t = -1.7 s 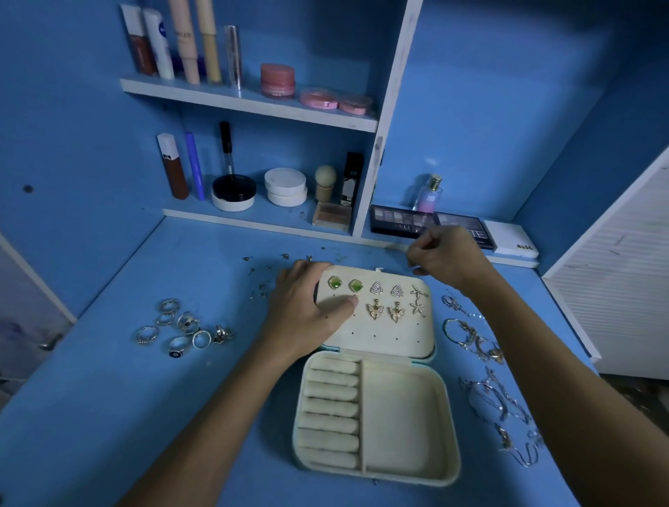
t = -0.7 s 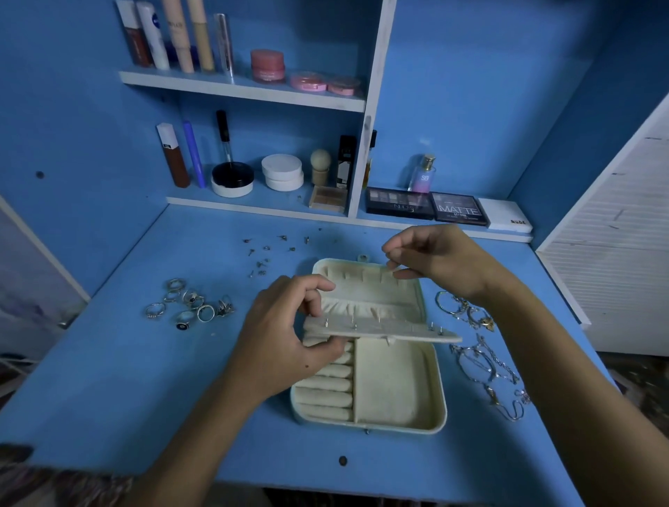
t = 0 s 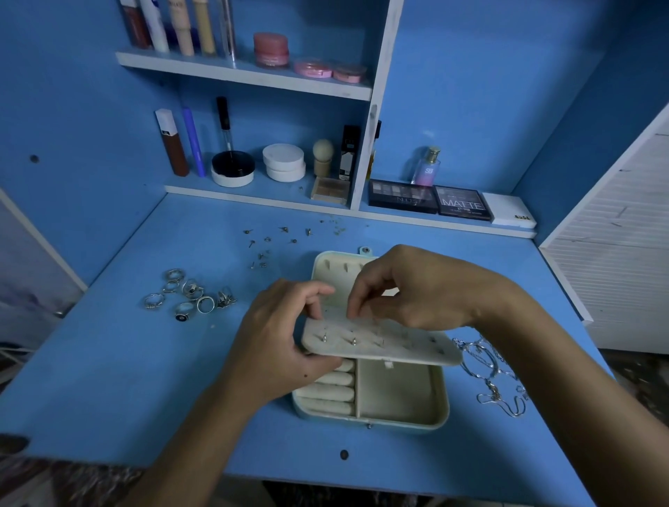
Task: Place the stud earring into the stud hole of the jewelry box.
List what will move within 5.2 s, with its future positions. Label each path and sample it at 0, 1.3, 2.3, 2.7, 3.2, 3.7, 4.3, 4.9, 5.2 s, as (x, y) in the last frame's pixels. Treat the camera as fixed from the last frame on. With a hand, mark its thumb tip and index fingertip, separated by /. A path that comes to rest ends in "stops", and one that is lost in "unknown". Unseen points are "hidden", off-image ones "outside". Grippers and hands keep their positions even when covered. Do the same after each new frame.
cream earring panel of the jewelry box: (382, 342) (381, 345) (381, 346) (383, 324) (379, 280) (370, 277) stops
left hand: (339, 348)/(331, 288) (340, 348)/(329, 285) (342, 349)/(327, 291) (341, 334)/(327, 285) (356, 277)/(320, 264) (348, 266)/(321, 258) (310, 221)/(313, 220) (303, 228)/(312, 230) (302, 227)/(305, 231)
right hand: (362, 306)/(345, 318) (355, 325)/(353, 309) (356, 325)/(357, 311) (386, 280)/(381, 274) (448, 230)/(420, 241) (427, 237)/(403, 246) (432, 242)/(402, 252) stops

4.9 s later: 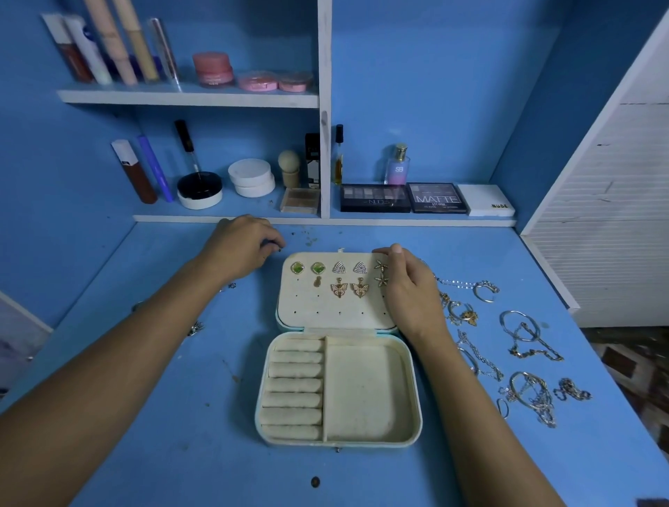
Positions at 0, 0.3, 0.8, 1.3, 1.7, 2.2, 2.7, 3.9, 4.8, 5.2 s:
gold pineapple-shaped stud earring: hidden hidden hidden (287, 251) (295, 282) (296, 282) (297, 281) hidden hidden hidden
left hand: (272, 243)/(282, 243) (271, 242)/(275, 246) (268, 228)/(281, 225) (277, 251)/(285, 246) (293, 283)/(287, 271) (294, 282)/(292, 265) (283, 255)/(282, 249) (295, 274)/(297, 261) stops
right hand: (400, 243)/(370, 257) (399, 244)/(370, 258) (398, 244)/(370, 256) (400, 243)/(370, 257) (399, 244)/(370, 258) (401, 243)/(371, 255) (403, 242)/(371, 257) (340, 217)/(335, 230) (307, 227)/(311, 233) (339, 223)/(345, 222)

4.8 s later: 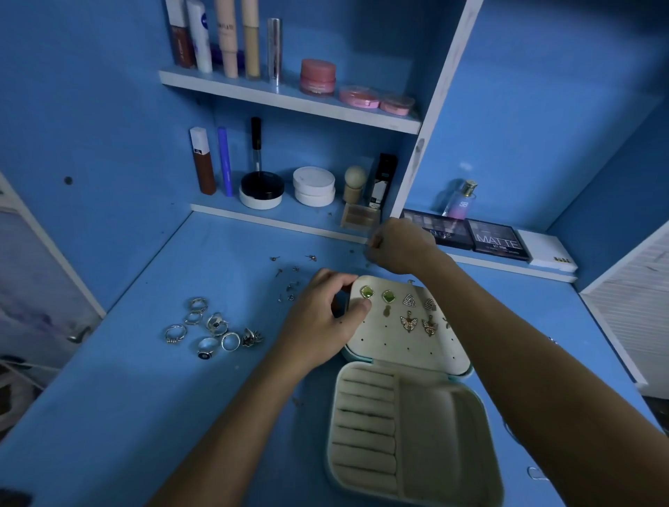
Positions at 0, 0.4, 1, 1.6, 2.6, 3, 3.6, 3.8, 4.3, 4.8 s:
cream earring panel of the jewelry box: (408, 324) (408, 324) (427, 327) (435, 397) (431, 405) (431, 404) (431, 406) (433, 407) (433, 399) (433, 350)
left hand: (367, 296)/(365, 284) (364, 300)/(367, 283) (374, 314)/(376, 288) (354, 392)/(360, 345) (350, 398)/(350, 343) (352, 400)/(346, 350) (355, 402)/(345, 352) (355, 399)/(345, 354) (351, 387)/(348, 357) (373, 342)/(351, 328)
right hand: (368, 248)/(371, 254) (407, 251)/(414, 251) (450, 259)/(443, 255) (415, 296)/(402, 300) (373, 373)/(367, 346) (370, 378)/(367, 352) (372, 375)/(367, 359) (370, 378)/(370, 363) (375, 364)/(368, 349) (484, 270)/(456, 276)

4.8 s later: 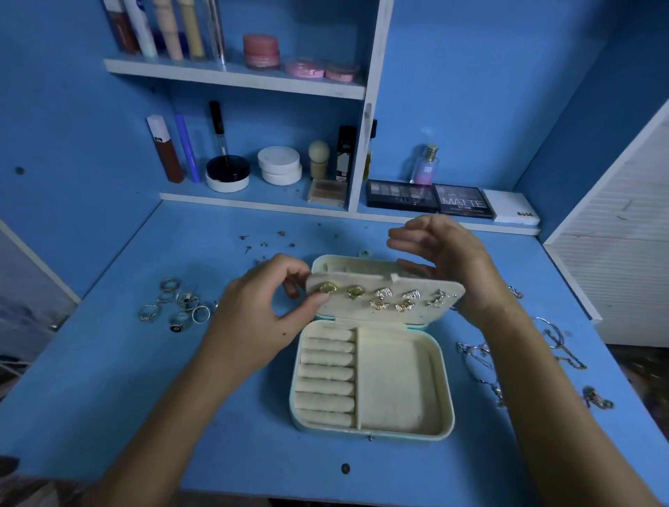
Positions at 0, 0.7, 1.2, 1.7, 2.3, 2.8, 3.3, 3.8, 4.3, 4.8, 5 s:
cream earring panel of the jewelry box: (383, 298) (371, 280) stops
small silver stud earring: hidden hidden hidden hidden hidden (293, 229) (319, 271) (324, 287) stops
left hand: (327, 296)/(305, 286) (325, 270)/(324, 259) (315, 258)/(317, 253) (265, 229)/(267, 225) (264, 236)/(268, 239) (286, 229)/(296, 227) (314, 272)/(325, 270) (326, 289)/(327, 269) (329, 281)/(336, 264) (324, 266)/(328, 254) (331, 277)/(329, 270)
right hand: (429, 222)/(407, 231) (443, 240)/(407, 263) (431, 242)/(434, 281) (430, 242)/(436, 281) (432, 241)/(433, 281) (433, 242)/(435, 280) (433, 241)/(434, 280) (434, 241)/(429, 284) (434, 240)/(426, 285) (441, 240)/(403, 258) (442, 239)/(403, 254)

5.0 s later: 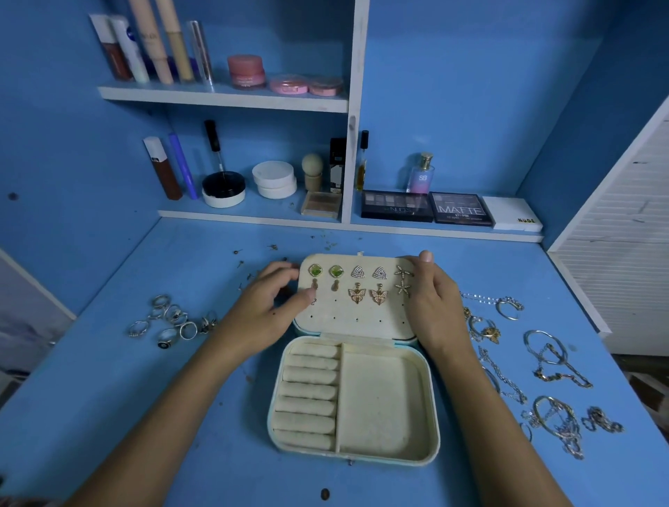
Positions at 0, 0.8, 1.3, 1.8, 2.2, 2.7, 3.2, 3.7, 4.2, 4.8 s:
cream earring panel of the jewelry box: (356, 296) (359, 297) (355, 297) (353, 297) (354, 298) (356, 295) (358, 292) (363, 345) (361, 356) (363, 358)
left hand: (314, 292)/(317, 284) (313, 298)/(311, 293) (313, 300)/(309, 295) (313, 299)/(310, 293) (312, 300)/(307, 294) (313, 297)/(307, 288) (309, 302)/(302, 291) (292, 346)/(286, 334) (282, 352)/(286, 340) (290, 357)/(272, 340)
right hand: (430, 251)/(392, 266) (409, 239)/(390, 263) (341, 229)/(340, 234) (337, 222)/(340, 226) (347, 230)/(351, 236) (392, 232)/(387, 233) (407, 227)/(398, 224) (369, 264)/(357, 262) (319, 312)/(305, 319) (313, 327)/(308, 310)

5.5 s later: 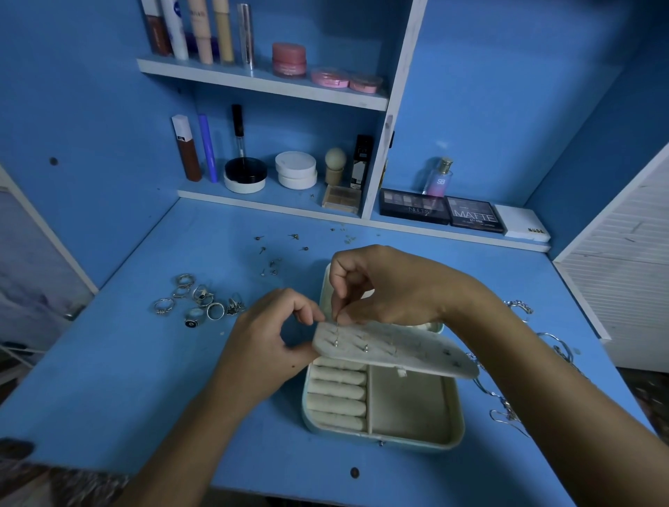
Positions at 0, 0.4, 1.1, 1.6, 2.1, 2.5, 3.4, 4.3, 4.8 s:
cream earring panel of the jewelry box: (394, 348) (394, 348) (393, 348) (394, 343) (396, 309) (386, 285) (377, 292) stops
left hand: (326, 337)/(305, 323) (322, 337)/(304, 326) (328, 331)/(302, 324) (322, 334)/(311, 323) (337, 309)/(326, 301) (338, 291)/(331, 279) (306, 279)/(307, 272) (270, 270)/(274, 271) (295, 260)/(295, 255)
right hand: (341, 318)/(344, 300) (342, 317)/(341, 303) (342, 318)/(342, 307) (352, 309)/(352, 299) (447, 242)/(431, 248) (460, 252)/(429, 253) (446, 258)/(419, 263) (446, 258)/(417, 271) (446, 259)/(417, 265)

